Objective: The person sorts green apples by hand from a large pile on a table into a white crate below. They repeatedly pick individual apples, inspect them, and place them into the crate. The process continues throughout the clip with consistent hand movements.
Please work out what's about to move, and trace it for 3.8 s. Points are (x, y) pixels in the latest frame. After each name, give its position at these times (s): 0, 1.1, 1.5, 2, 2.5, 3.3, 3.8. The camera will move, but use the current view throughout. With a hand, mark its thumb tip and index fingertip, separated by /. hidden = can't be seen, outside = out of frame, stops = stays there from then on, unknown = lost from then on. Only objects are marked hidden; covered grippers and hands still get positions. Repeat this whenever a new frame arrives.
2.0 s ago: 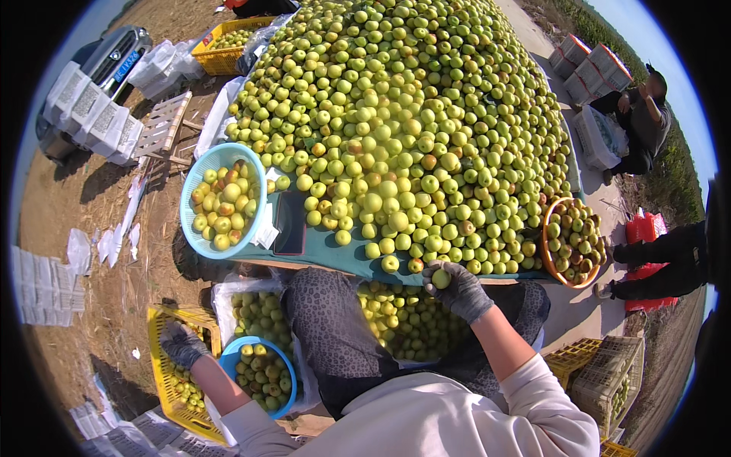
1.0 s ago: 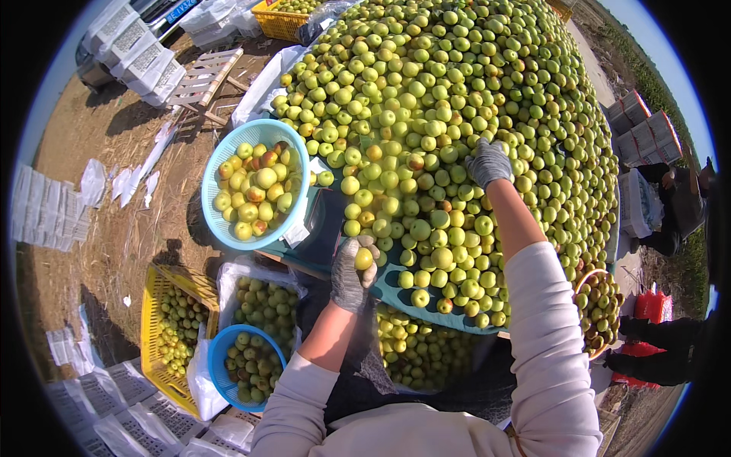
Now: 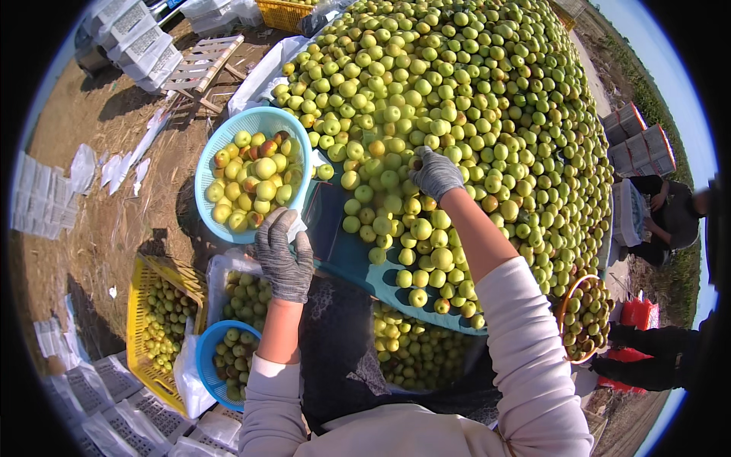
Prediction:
yellow-green apple: hidden (456, 336) (415, 355) (254, 309) hidden hidden hidden
left hand: (300, 232)/(290, 211) (384, 225)/(376, 210) (417, 362)/(422, 338) (264, 306)/(253, 299) (275, 300)/(266, 292) (391, 276)/(396, 266) (397, 278)/(401, 270)
right hand: (410, 170)/(419, 157) (492, 321)/(455, 310) (449, 345)/(408, 334) (426, 354)/(414, 348) (421, 359)/(412, 359) (472, 228)/(473, 217) (500, 216)/(500, 206)

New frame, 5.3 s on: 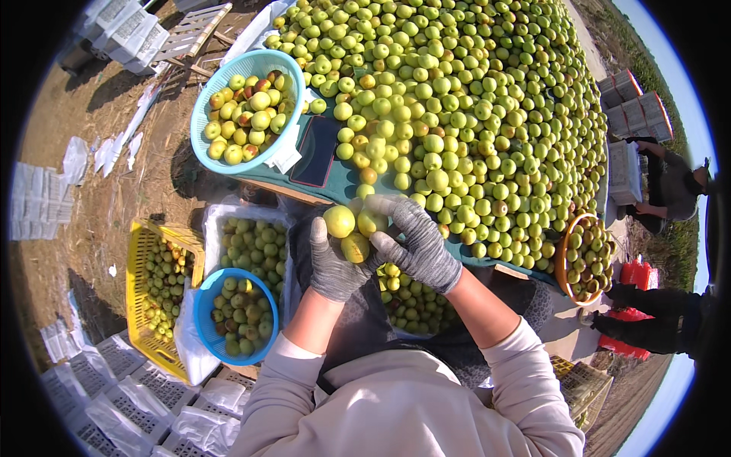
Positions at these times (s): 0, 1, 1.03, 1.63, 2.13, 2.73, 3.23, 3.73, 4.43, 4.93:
green apple: hidden (435, 179) (435, 179) (435, 179) (432, 175) (405, 214) hidden hidden hidden hidden
green apple: hidden hidden hidden hidden (545, 205) (487, 254) (445, 285) (440, 290) (362, 260) (409, 303)
left hand: (307, 218)/(359, 202) (258, 219)/(250, 205) (280, 214)/(267, 195) (426, 224)/(434, 206) (434, 199)/(442, 174) (392, 190)/(413, 197) (246, 242)/(237, 240) (407, 289)/(402, 264) (381, 265)/(369, 244) (420, 314)/(418, 286)
right hand: (380, 234)/(378, 198) (490, 222)/(492, 207) (489, 216)/(491, 201) (516, 209)/(524, 195) (545, 213)/(549, 198) (496, 249)/(485, 243) (458, 271)/(437, 270) (454, 315)/(439, 246) (443, 287)/(438, 281) (427, 312)/(405, 287)

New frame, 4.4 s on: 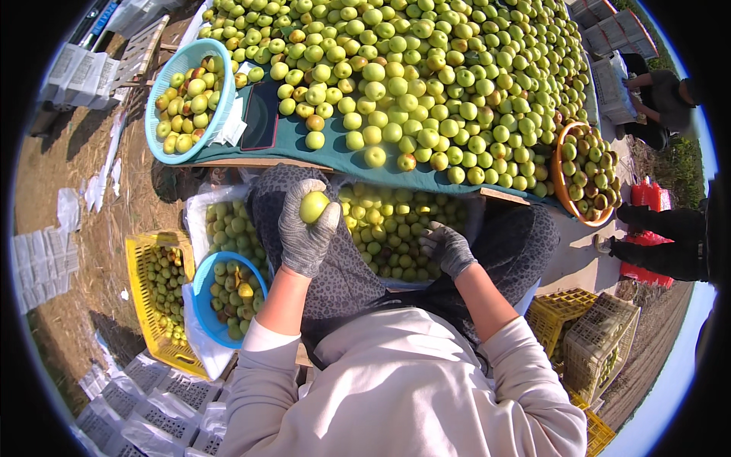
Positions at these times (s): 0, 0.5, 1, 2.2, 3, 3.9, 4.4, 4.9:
green apple: (314, 207) (376, 244) (376, 323) (155, 309) hidden hidden hidden hidden
left hand: (336, 207)/(318, 188) (392, 254)/(381, 223) (402, 327)/(389, 301) (159, 309)/(157, 303) (352, 190)/(340, 153) (387, 156)/(380, 116) (398, 137)/(392, 116) (406, 111)/(404, 110)
right hand: (431, 226)/(426, 220) (394, 250)/(371, 228) (392, 345)/(369, 303) (375, 316)/(368, 308) (427, 251)/(437, 217) (431, 85)/(429, 71) (392, 82)/(377, 73) (460, 63)/(447, 44)

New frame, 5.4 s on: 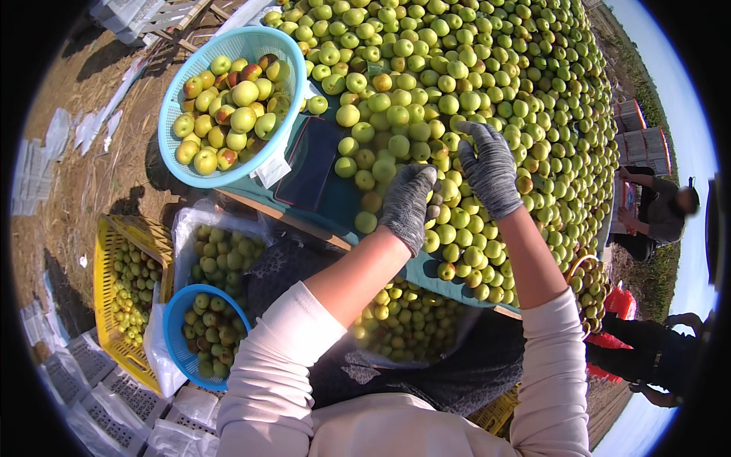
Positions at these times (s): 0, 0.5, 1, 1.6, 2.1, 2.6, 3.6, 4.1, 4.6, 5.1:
yellow-green apple: hidden (432, 198) hidden hidden (441, 152) (453, 188) (440, 179) (438, 175) (455, 187) (418, 217)
yellowish blemished apple: hidden hidden hidden hidden hidden hidden hidden (444, 81) (483, 148) (475, 176)
left hand: (430, 167)/(433, 171) (434, 176)/(435, 169) (444, 177)/(441, 166) (440, 154)/(454, 155) (456, 136)/(457, 146) (443, 140)/(455, 167) (403, 136)/(441, 159) (403, 133)/(431, 145) (458, 135)/(470, 152) (492, 193)/(476, 163)
right hand: (455, 146)/(455, 125) (478, 133)/(477, 126) (399, 97)/(380, 83) (452, 140)/(450, 126) (451, 107)/(447, 85) (521, 135)/(518, 124) (398, 89)/(397, 73) (439, 83)/(431, 83) (478, 167)/(475, 132) (495, 218)/(501, 184)

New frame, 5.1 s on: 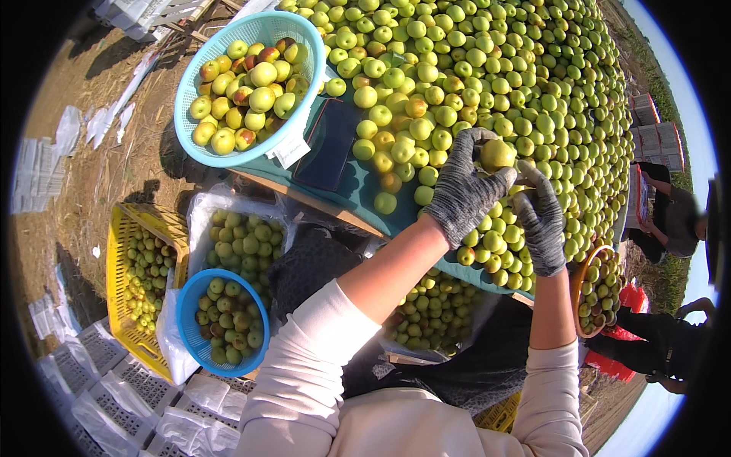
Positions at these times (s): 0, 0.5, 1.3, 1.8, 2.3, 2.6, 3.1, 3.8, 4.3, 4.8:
yellow-green apple: (440, 195) (381, 239) (245, 280) (311, 293) (293, 187) (451, 201) hidden hidden (489, 167) hidden
yellowish blemished apple: (496, 157) (378, 171) hidden hidden hidden hidden hidden hidden hidden hidden
left hand: (512, 173)/(496, 143) (395, 203)/(362, 144) (216, 249)/(247, 242) (300, 305)/(313, 253) (301, 159)/(300, 158) (465, 178)/(455, 187) (479, 178)/(468, 152) (505, 165)/(505, 171) (497, 143)/(498, 151) (517, 166)/(506, 149)
right hand: (515, 200)/(521, 167) (506, 289)/(506, 270) (504, 323)/(506, 304) (505, 330)/(507, 316) (496, 326)/(498, 312) (490, 327)/(491, 313) (517, 158)/(525, 147) (536, 177)/(530, 165) (521, 170)/(525, 156) (527, 187)/(521, 180)

